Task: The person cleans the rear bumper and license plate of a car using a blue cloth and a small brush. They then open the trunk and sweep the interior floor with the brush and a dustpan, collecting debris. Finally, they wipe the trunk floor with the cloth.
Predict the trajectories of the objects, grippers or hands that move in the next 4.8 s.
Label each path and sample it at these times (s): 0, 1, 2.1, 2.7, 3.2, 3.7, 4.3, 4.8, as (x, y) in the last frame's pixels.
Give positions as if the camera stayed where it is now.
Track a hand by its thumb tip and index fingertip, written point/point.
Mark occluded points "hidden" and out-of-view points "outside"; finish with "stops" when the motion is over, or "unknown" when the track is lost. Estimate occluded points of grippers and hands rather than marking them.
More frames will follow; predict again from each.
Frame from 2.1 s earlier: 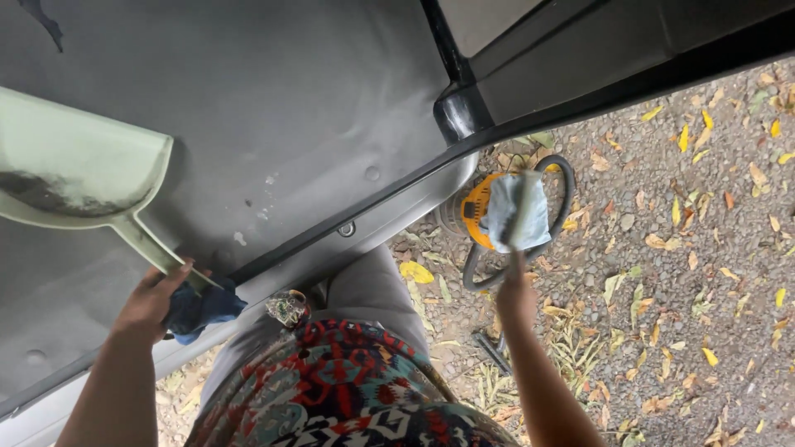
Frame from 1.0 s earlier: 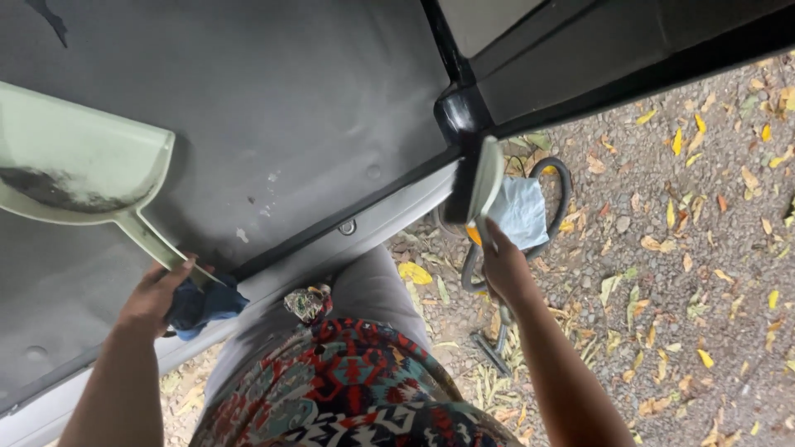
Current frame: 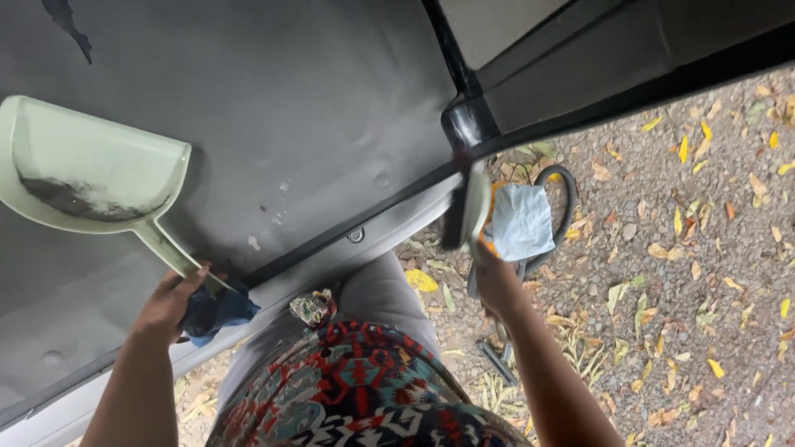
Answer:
pale green dustpan: (102, 181) (100, 176) (47, 198) outside outside outside outside outside
pale green hand brush: (470, 214) (486, 176) (383, 176) (346, 242) (407, 172) (265, 279) (320, 295) (346, 244)
dark blue cloth: (217, 312) (216, 308) (194, 322) outside outside outside outside outside
left hand: (204, 266)/(208, 264) (204, 266)/(206, 266) (169, 284)/(175, 277) outside/(54, 446) outside outside outside outside
right hand: (481, 261)/(475, 238) (493, 232)/(490, 207) (449, 225)/(448, 233) (388, 219)/(405, 232) (446, 168)/(458, 158) (351, 256)/(358, 243) (399, 290)/(398, 280) (409, 291)/(409, 283)

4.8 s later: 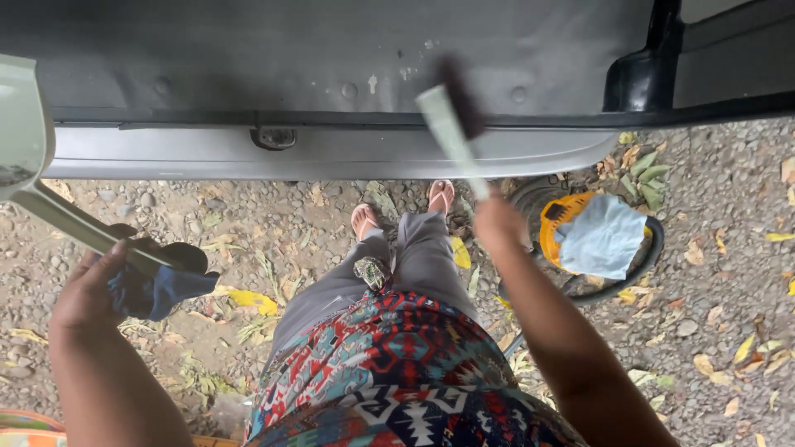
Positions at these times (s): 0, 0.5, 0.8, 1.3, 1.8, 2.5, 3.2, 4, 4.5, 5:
pale green dustpan: (19, 139) (20, 144) (28, 141) outside (2, 108) (150, 49) (158, 232) (114, 196) outside outside
pale green hand brush: (452, 127) (584, 123) (360, 180) (599, 181) (522, 127) (624, 32) (595, 33) (366, 76) outside outside
dark blue cloth: (159, 288) (145, 295) (149, 290) (149, 300) (183, 278) (284, 225) (326, 289) (312, 272) (154, 260) (97, 208)
left hand: (124, 247)/(138, 243) (112, 252)/(119, 242) (119, 245)/(131, 242) (109, 257)/(112, 255) (156, 239)/(163, 223) (255, 180)/(265, 174) (288, 267)/(288, 259) (269, 245)/(270, 240) (115, 223)/(130, 218) (51, 172)/(66, 169)
right hand: (485, 204)/(487, 201) (556, 203)/(556, 200) (407, 237)/(412, 236) (561, 226)/(559, 234) (514, 215)/(518, 218) (646, 140)/(662, 97) (607, 114)/(616, 78) (460, 99)/(424, 86) outside outside

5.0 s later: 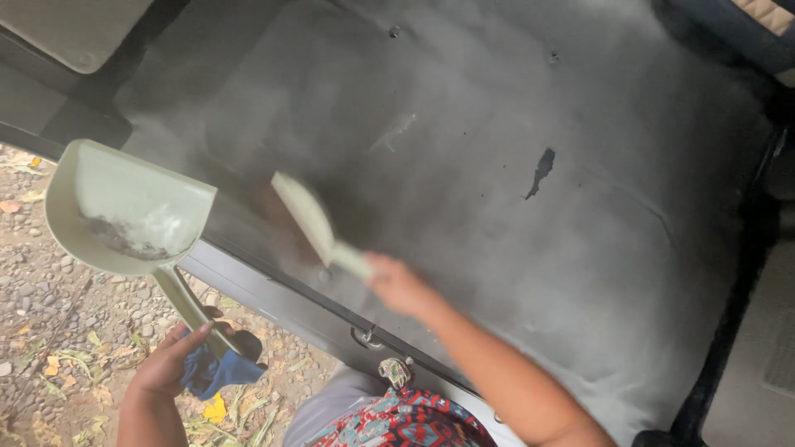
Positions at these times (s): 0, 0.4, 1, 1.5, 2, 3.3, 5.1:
pale green dustpan: (130, 219) (124, 235) (120, 221) (128, 229) (218, 232) (311, 144) (305, 128)
pale green hand brush: (311, 226) (493, 87) (419, 103) (363, 232) (534, 213) (474, 222) outside
dark blue cloth: (221, 371) (204, 388) (198, 376) (210, 377) (287, 390) (223, 251) (166, 70)
left hand: (212, 327)/(218, 321) (196, 345)/(205, 333) (190, 332)/(197, 325) (196, 332)/(205, 322) (275, 352)/(286, 339) (237, 211)/(258, 207) (173, 42)/(166, 27)
right hand: (375, 273)/(370, 250) (504, 134)/(513, 142) (459, 184)/(466, 181) (412, 296)/(414, 285) (526, 301)/(521, 290) (425, 253)/(414, 258) outside

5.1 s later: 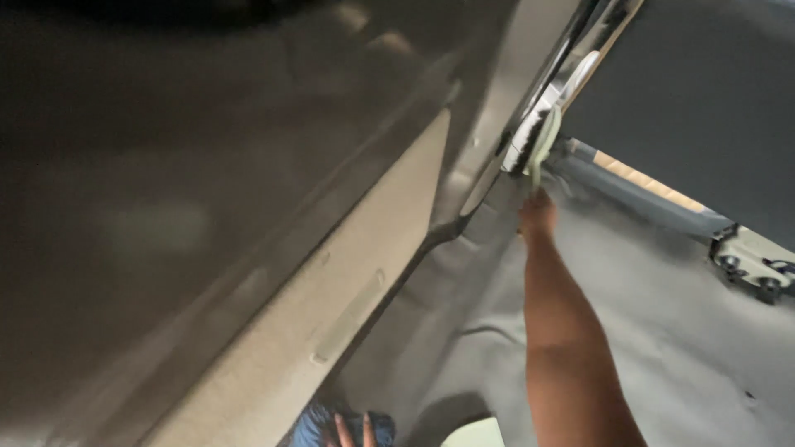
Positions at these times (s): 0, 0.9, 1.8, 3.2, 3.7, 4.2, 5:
pale green hand brush: (542, 147) (484, 289) (433, 382) (419, 334) (455, 251) (420, 253) (365, 343)
dark blue cloth: (338, 428) (341, 421) outside (480, 341) stops
left hand: (369, 433)/(363, 414) outside/(356, 416) outside (370, 435)/(362, 400) (435, 297)/(436, 274) (395, 299)/(395, 279) (345, 398)/(342, 379)
right hand: (544, 194)/(537, 191) (510, 346)/(515, 346) outside outside unknown

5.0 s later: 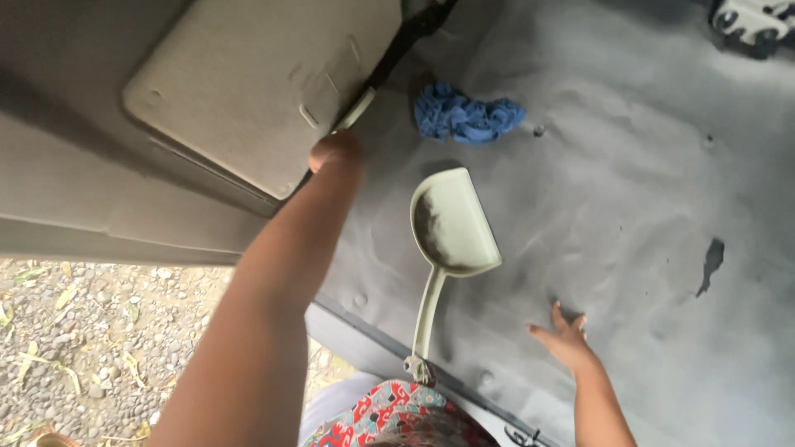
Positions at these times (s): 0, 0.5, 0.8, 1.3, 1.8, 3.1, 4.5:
pale green hand brush: (355, 110) (305, 188) (271, 251) (282, 207) (263, 318) (270, 202) outside
left hand: (344, 156)/(341, 148) (278, 224)/(284, 210) (252, 295)/(250, 277) (256, 271)/(258, 238) (212, 364)/(239, 335) (250, 304)/(250, 261) outside

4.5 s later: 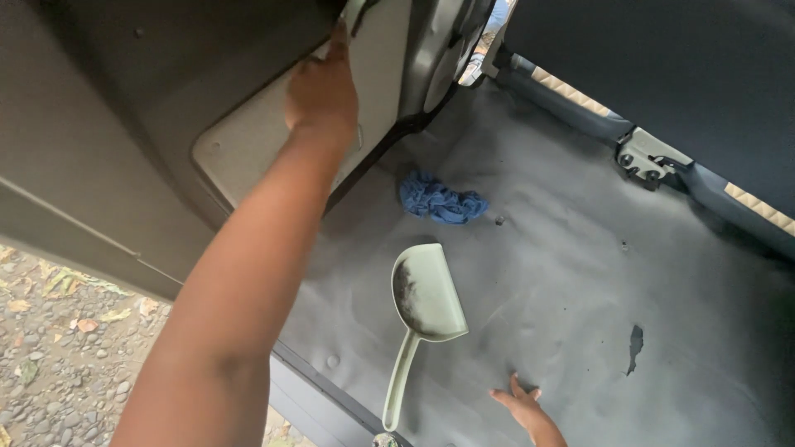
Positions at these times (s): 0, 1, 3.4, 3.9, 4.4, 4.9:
pale green hand brush: (354, 17) (380, 157) outside outside outside (468, 7)
left hand: (331, 93)/(333, 20) (361, 316)/(332, 282) unknown
right hand: (492, 383)/(519, 378) (395, 246)/(390, 238) (453, 44)/(457, 7) (459, 45)/(464, 12) outside (492, 54)/(487, 32)

